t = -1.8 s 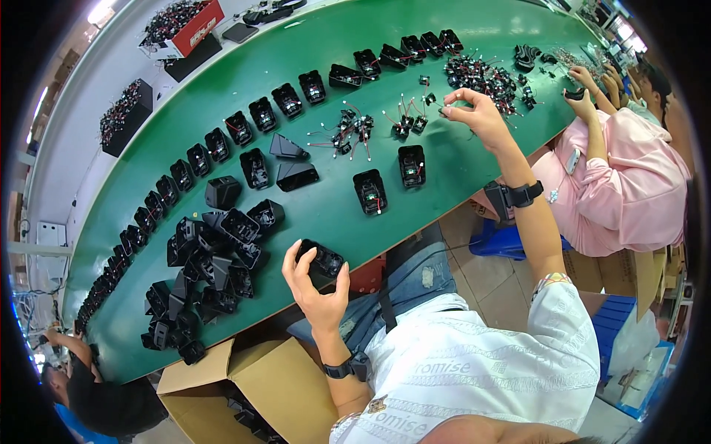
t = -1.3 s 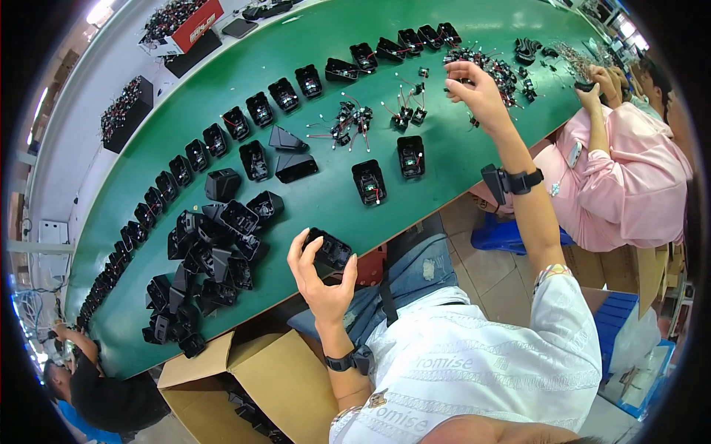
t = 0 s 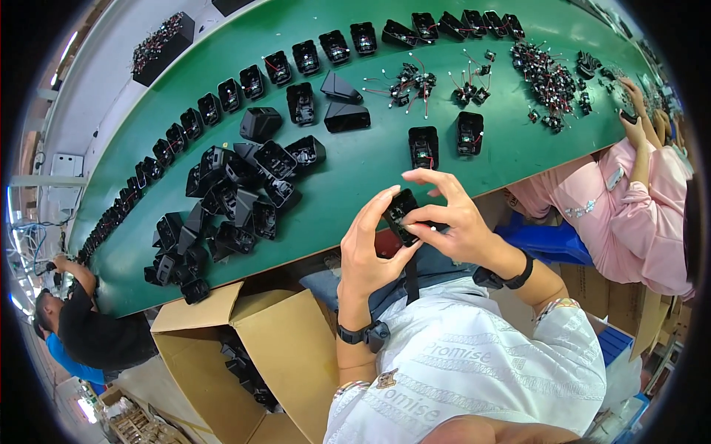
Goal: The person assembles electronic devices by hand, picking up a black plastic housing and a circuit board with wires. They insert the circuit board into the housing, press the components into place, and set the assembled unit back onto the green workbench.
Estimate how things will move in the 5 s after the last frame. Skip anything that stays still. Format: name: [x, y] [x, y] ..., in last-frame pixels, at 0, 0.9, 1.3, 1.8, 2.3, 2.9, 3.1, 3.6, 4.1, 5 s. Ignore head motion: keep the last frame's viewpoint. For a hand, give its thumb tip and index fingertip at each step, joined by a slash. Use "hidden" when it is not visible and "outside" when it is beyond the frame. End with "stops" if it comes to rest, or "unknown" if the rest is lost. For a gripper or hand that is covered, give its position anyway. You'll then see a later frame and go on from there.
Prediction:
black plastic housing: [402, 216] [386, 172] [396, 158] [407, 156] [423, 158] [422, 152] [422, 152] [422, 152] [422, 152] [475, 80]
black plastic housing: [423, 148] [423, 148] [423, 148] [423, 148] [446, 153] [501, 95] [536, 33] [512, 32] [508, 31] [502, 29]
black plastic housing: [469, 133] [469, 133] [469, 133] [466, 136] [459, 125] [494, 67] [529, 17] [517, 26] stops
small circuit board with wires: [404, 220] [388, 179] [397, 164] [407, 162] [423, 165] [424, 157] [424, 157] [424, 157] [424, 157] hidden
left hand: [418, 238]/[384, 190] [395, 197]/[368, 147] [399, 184]/[378, 134] [412, 178]/[396, 130] [432, 182]/[415, 132] [418, 181]/[396, 143] [412, 181]/[397, 147] [403, 183]/[391, 152] [401, 180]/[393, 153] [405, 174]/[396, 152]
right hand: [417, 229]/[411, 217] [493, 139]/[490, 131] [471, 145]/[473, 138] [469, 140]/[473, 126] [452, 143]/[462, 141] [499, 86]/[508, 87] [531, 25]/[535, 26] [518, 30]/[523, 33] [499, 25]/[505, 30] [483, 67]/[488, 60]

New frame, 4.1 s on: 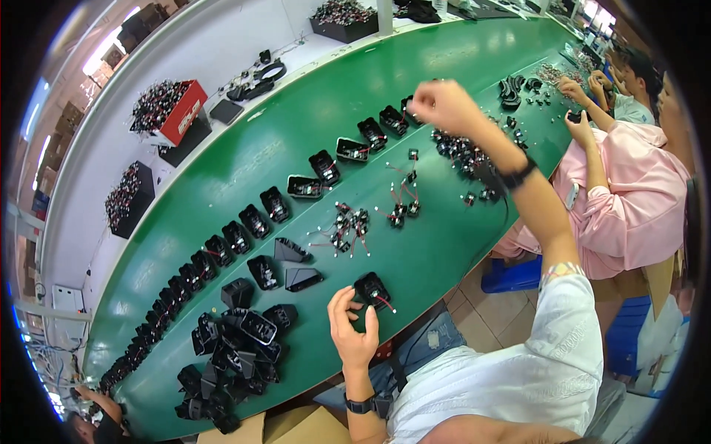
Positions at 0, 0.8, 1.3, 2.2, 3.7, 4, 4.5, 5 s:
black plastic housing: [372, 291] [403, 196] [453, 89] [439, 86] stops
black plastic housing: [302, 277] [302, 277] [302, 277] [302, 277] [325, 328] [337, 338] [341, 346] [364, 336]
small circuit board with wires: hidden hidden hidden hidden [392, 282] [391, 290] [369, 317] [370, 331]
left hand: [366, 309]/[352, 292] [368, 304]/[355, 288] [363, 304]/[350, 291] [329, 306]/[320, 298] [362, 342]/[329, 304] [357, 341]/[316, 322] [366, 335]/[305, 333] [389, 348]/[339, 322]
right hand: [412, 115]/[420, 115] [407, 177]/[410, 168] [459, 75]/[458, 72] [421, 191]/[426, 183] [399, 279]/[400, 274] [398, 288]/[400, 284] [377, 316]/[378, 313] [377, 329]/[376, 326]

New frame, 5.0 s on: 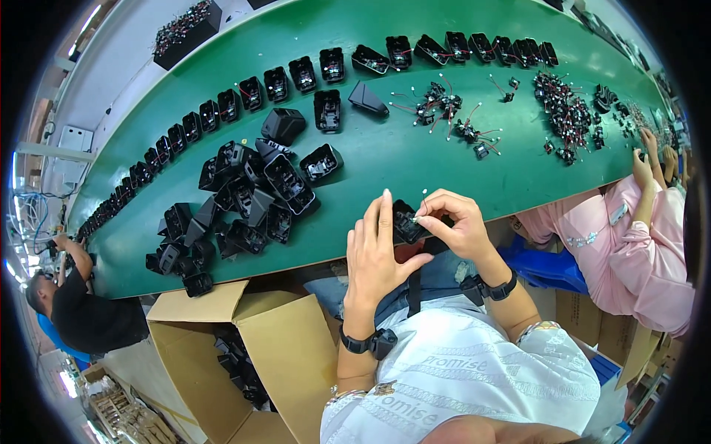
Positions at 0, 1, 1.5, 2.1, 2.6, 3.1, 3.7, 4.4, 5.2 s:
black plastic housing: [405, 221] [402, 222] [404, 223] [416, 222] [412, 218] [407, 221] [452, 192] [546, 56] [543, 54]
black plastic housing: [320, 163] [320, 163] [320, 163] [320, 163] [320, 163] [320, 163] [320, 163] [323, 172] [386, 200]
small circuit board with wires: [414, 219] [422, 227] [416, 223] [417, 226] [415, 224] [408, 229] [454, 200] hidden hidden
left hand: [421, 248]/[388, 195] [408, 242]/[391, 195] [414, 238]/[391, 197] [424, 229]/[402, 197] [420, 222]/[391, 199] [423, 241]/[394, 195] [448, 226]/[435, 174] [330, 183]/[314, 151] [408, 202]/[373, 161]
right hand: [422, 220]/[423, 216] [430, 230]/[435, 227] [432, 225]/[428, 216] [423, 227]/[434, 229] [421, 224]/[434, 229] [445, 239]/[447, 209] [453, 221]/[456, 196] [543, 63]/[547, 60] [484, 155]/[497, 158]

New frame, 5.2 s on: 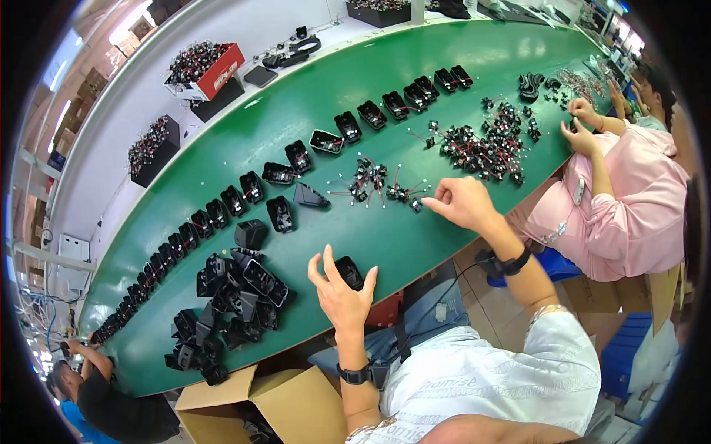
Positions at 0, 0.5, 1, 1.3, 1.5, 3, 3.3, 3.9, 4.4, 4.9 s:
black plastic housing: [348, 274] [357, 279] [359, 278] [359, 278] [360, 281] [372, 309] [375, 307] [372, 318] [371, 282] [382, 250]
black plastic housing: [262, 279] [262, 279] [262, 279] [262, 279] [262, 279] [262, 279] [262, 279] [262, 279] [262, 279] [297, 300]
small circuit board with wires: [416, 205] [429, 226] [418, 244] [420, 245] [413, 248] [375, 318] [377, 314] [373, 324] [373, 288] [384, 255]
left hand: [370, 270]/[327, 246] [376, 282]/[340, 253] [378, 282]/[344, 254] [379, 282]/[344, 254] [381, 286]/[344, 255] [407, 320]/[364, 282] [401, 310]/[367, 281] [410, 336]/[364, 292] [402, 282]/[350, 263] [306, 290]/[297, 294]
right hand: [425, 205]/[440, 201] [427, 218]/[432, 215] [433, 241]/[435, 231] [419, 250]/[415, 240] [421, 251]/[417, 246] [390, 316]/[383, 308] [393, 313]/[385, 306] [394, 325]/[378, 316] [385, 294]/[375, 257] [389, 263]/[388, 226]

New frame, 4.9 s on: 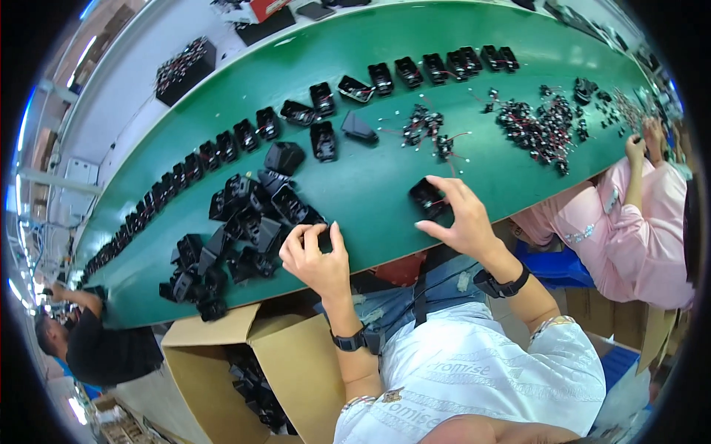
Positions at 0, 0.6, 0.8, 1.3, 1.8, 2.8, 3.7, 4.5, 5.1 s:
black plastic housing: [322, 238] [367, 227] [365, 228] [354, 242] [397, 295] [392, 281] [386, 274] [396, 277] [391, 275]
small circuit board with wires: hidden [440, 144] [445, 148] [467, 185] [412, 259] [413, 278] [394, 283] [403, 284] [402, 281]
small bunch of wired circuit boards: [444, 148] [440, 142] [446, 153] [447, 169] stops
left hand: [333, 228]/[322, 231] [369, 246]/[361, 219] [373, 242]/[357, 213] [366, 257]/[339, 227] [398, 270]/[391, 261] [359, 252]/[384, 248] [352, 240]/[373, 250] [369, 238]/[385, 250] [360, 240]/[377, 252]
right hand: [429, 214]/[436, 175] [450, 163]/[441, 149] [449, 149]/[449, 137] [472, 181]/[468, 179] [422, 262]/[409, 251] [418, 284]/[418, 274] [410, 291]/[400, 282] [409, 294]/[408, 284] [407, 285]/[406, 281]

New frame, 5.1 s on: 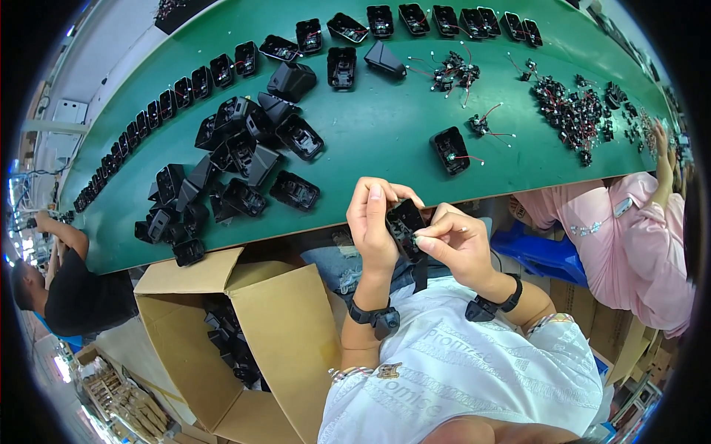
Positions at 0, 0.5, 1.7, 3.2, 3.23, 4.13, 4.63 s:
black plastic housing: [450, 151] [450, 151] hidden [492, 92] [503, 75] [545, 43] [544, 31]
black plastic housing: [407, 230] [418, 234] [432, 163] [492, 64] [500, 51] [534, 30] [528, 22]
small circuit board with wires: [413, 239] [424, 248] hidden hidden hidden hidden hidden
small bunch of wired circuit boards: [478, 125] [478, 125] [478, 125] [478, 125] [478, 125] [478, 125] [461, 125]
left hand: [373, 184]/[390, 200] [400, 184]/[410, 201] [387, 171]/[387, 165] [381, 175]/[381, 168] [379, 177]/[380, 169] [387, 175]/[388, 169] [381, 92]/[381, 61]
right hand: [417, 244]/[417, 239] [430, 250]/[435, 243] [440, 185]/[438, 162] [500, 79]/[515, 82] [506, 64]/[521, 68] [540, 31]/[545, 34] [462, 144]/[459, 112]

